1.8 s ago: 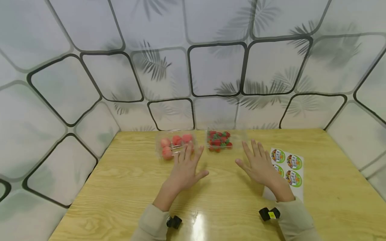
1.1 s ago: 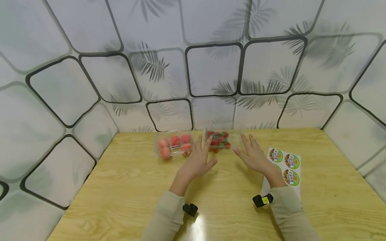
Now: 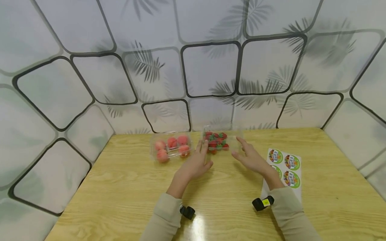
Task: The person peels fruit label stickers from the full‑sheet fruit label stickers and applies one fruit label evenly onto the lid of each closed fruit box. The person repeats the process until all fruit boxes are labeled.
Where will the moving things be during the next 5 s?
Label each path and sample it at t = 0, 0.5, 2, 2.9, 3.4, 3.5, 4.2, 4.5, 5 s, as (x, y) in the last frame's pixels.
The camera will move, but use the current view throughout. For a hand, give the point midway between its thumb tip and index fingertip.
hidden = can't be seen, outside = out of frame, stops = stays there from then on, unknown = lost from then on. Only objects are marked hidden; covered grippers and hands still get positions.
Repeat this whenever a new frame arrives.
clear plastic box of strawberries: (222, 139) (223, 141) (222, 143) (222, 145) (222, 146) (222, 146) (222, 148) stops
left hand: (210, 150) (209, 152) (209, 155) (208, 157) (208, 158) stops
right hand: (234, 144) (235, 145) (235, 147) (236, 150) (236, 152) (236, 152) (236, 155) stops

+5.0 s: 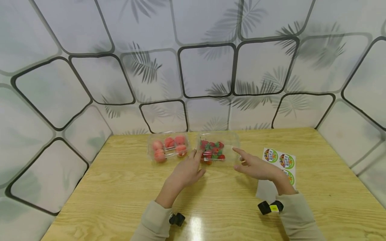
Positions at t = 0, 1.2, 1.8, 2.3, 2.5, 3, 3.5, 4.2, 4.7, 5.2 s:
clear plastic box of strawberries: (218, 149) (218, 151) (218, 152) (218, 152) (218, 152) (218, 153) (217, 155) stops

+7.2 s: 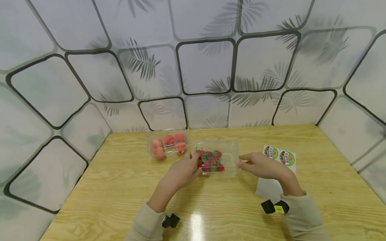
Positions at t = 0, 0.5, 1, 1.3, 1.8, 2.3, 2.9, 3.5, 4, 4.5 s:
right hand: (236, 160) (237, 160) (237, 161) (237, 162) (237, 162) (237, 162) (237, 163) (238, 163) (238, 163) (245, 158)

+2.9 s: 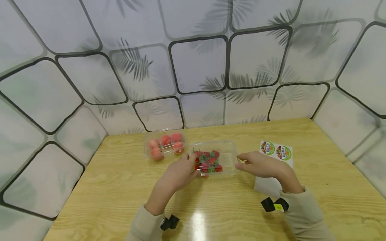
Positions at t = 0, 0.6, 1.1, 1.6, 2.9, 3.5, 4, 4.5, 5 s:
sheet of round fruit label stickers: (274, 167) (274, 167) (274, 167) (274, 167) (276, 168) (276, 164) (277, 158) (274, 152) (268, 135)
right hand: (234, 160) (235, 160) (235, 160) (241, 155) (275, 160) (275, 156) (279, 150) (276, 145) (268, 133)

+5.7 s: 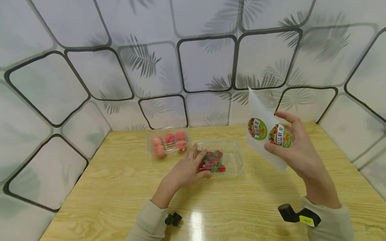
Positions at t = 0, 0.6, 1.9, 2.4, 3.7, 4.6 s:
sheet of round fruit label stickers: (269, 131) (260, 127) (255, 142) (254, 141) (235, 151) (230, 156)
left hand: (209, 161) (209, 161) (209, 161) (209, 161) (211, 138) (219, 143)
right hand: (269, 129) (262, 132) (256, 133) (256, 133) (236, 145) (234, 147)

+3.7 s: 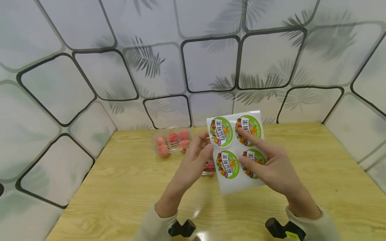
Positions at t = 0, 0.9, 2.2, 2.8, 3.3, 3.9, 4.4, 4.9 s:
sheet of round fruit label stickers: (238, 151) (233, 156) (232, 152) (223, 163) (224, 166) (231, 160) (233, 166) (225, 161)
left hand: (214, 138) (222, 143) (218, 147) (204, 136) (208, 136) (223, 153) (223, 158) (221, 157)
right hand: (239, 144) (237, 147) (239, 142) (238, 144) (227, 162) (232, 157) (233, 159) (225, 163)

